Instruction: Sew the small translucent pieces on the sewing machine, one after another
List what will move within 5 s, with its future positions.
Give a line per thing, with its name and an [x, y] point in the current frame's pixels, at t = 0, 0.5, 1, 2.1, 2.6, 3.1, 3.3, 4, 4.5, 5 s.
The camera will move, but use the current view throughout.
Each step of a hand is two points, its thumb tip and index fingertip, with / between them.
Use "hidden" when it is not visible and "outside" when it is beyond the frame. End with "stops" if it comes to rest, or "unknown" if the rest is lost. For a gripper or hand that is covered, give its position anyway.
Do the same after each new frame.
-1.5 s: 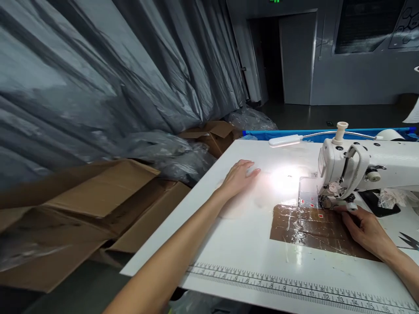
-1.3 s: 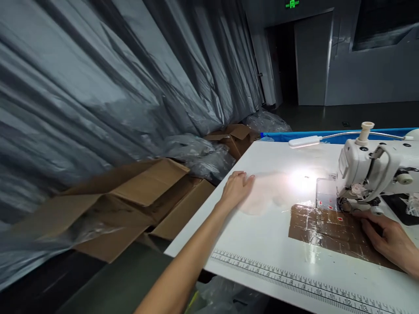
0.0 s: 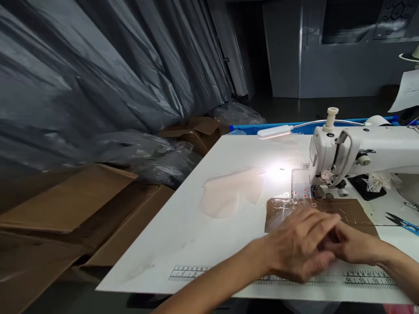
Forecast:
translucent mesh fabric piece: [288, 215] [317, 220] [312, 216] [315, 219] [320, 225] [313, 214] [311, 214] [335, 228] [326, 216] [300, 211]
left hand: [335, 265]/[343, 226] [299, 216]/[304, 202] [291, 202]/[295, 195] [232, 178]/[229, 171] [312, 222]/[322, 215] [296, 190]/[289, 191] [293, 188]/[283, 191] [309, 232]/[306, 224] [307, 225]/[310, 224] [295, 212]/[290, 198]
right hand: [317, 250]/[309, 239] [334, 210]/[334, 214] [322, 216]/[319, 212] [337, 230]/[331, 216] [329, 232]/[324, 231] [329, 197]/[329, 207] [333, 196]/[330, 205] [345, 217]/[355, 222] [329, 214]/[336, 208] [313, 216]/[304, 209]

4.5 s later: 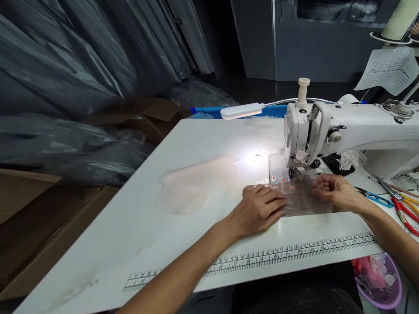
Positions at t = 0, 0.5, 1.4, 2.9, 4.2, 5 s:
translucent mesh fabric piece: [302, 197] [278, 196] [278, 193] [279, 194] [286, 189] [287, 191]
left hand: [284, 208]/[288, 206] [272, 197]/[267, 185] [273, 188]/[262, 177] [273, 186]/[263, 179] [288, 190]/[292, 182] [288, 191]/[292, 178]
right hand: [305, 195]/[312, 189] [290, 198]/[281, 193] [301, 195]/[290, 192] [304, 206]/[290, 207] [301, 201]/[288, 196] [301, 198]/[288, 193]

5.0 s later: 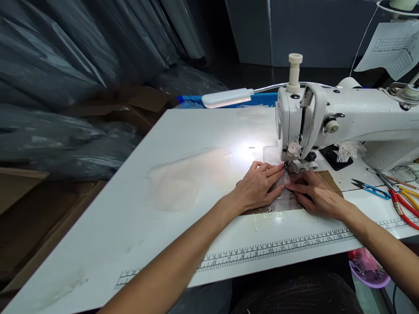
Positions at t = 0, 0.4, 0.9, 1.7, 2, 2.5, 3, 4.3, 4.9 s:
translucent mesh fabric piece: [282, 185] [280, 183] [281, 183] [281, 178] [279, 172] [278, 169] [275, 165] [276, 166] [274, 163]
left hand: [283, 185]/[288, 172] [284, 185]/[288, 172] [282, 185]/[288, 172] [284, 184]/[286, 174] [284, 183]/[286, 184] [283, 182]/[285, 176] [277, 176]/[282, 173] [280, 191]/[283, 192] [279, 188]/[286, 182]
right hand: [297, 192]/[283, 188] [296, 192]/[282, 188] [296, 191]/[283, 188] [296, 190]/[283, 186] [296, 190]/[283, 183] [294, 191]/[283, 181] [305, 175]/[294, 174] [297, 185]/[284, 179] [297, 184]/[285, 179]

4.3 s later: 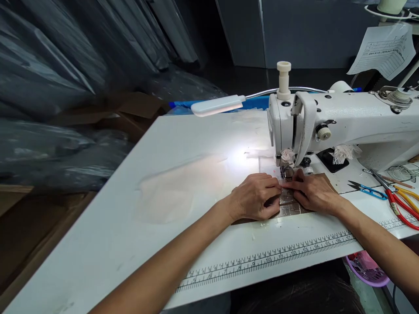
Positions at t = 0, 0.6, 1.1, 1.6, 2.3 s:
translucent mesh fabric piece: [272, 171] [270, 168] [268, 164] [267, 161] [267, 157]
left hand: [277, 197]/[280, 197] [275, 194]/[282, 187] [276, 190]/[281, 181] [276, 186]/[279, 179] [277, 180]/[275, 171]
right hand: [294, 189]/[281, 184] [294, 189]/[281, 184] [297, 185]/[290, 184] [300, 171]/[304, 182] [300, 167]/[301, 172]

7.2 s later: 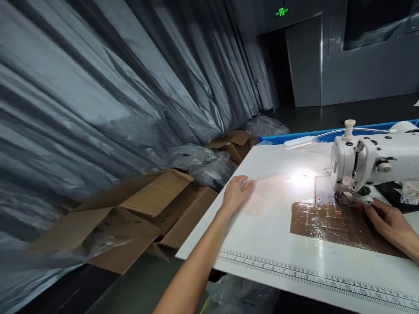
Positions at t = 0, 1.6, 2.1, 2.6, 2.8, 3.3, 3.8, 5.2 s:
translucent mesh fabric piece: [263, 192] [324, 237] [331, 219] [316, 214] [318, 214] [323, 214] stops
left hand: [253, 181]/[250, 179] [327, 250]/[336, 222] [312, 204]/[314, 190] [316, 201]/[315, 200] [317, 214]/[313, 201] [318, 210]/[312, 199] [322, 211]/[311, 200] [318, 211]/[312, 202]

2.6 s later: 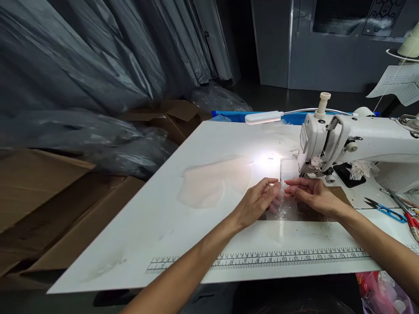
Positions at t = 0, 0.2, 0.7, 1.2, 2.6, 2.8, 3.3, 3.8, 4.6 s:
translucent mesh fabric piece: [282, 199] [283, 199] [288, 198] [289, 198] [288, 198] [289, 197] [293, 196] stops
left hand: [283, 186]/[281, 184] [282, 198]/[279, 185] [283, 195]/[277, 184] [288, 195]/[277, 185] [284, 196]/[278, 187] [283, 188]/[282, 184] [294, 196]/[297, 192] [295, 191]/[299, 184] [294, 191]/[301, 184]
right hand: [288, 189]/[283, 186] [300, 199]/[291, 195] [306, 196]/[296, 189] [307, 199]/[297, 197] [310, 209]/[296, 207] [310, 210]/[297, 207] [310, 208]/[297, 205] [309, 203]/[298, 197] [309, 202]/[297, 196]

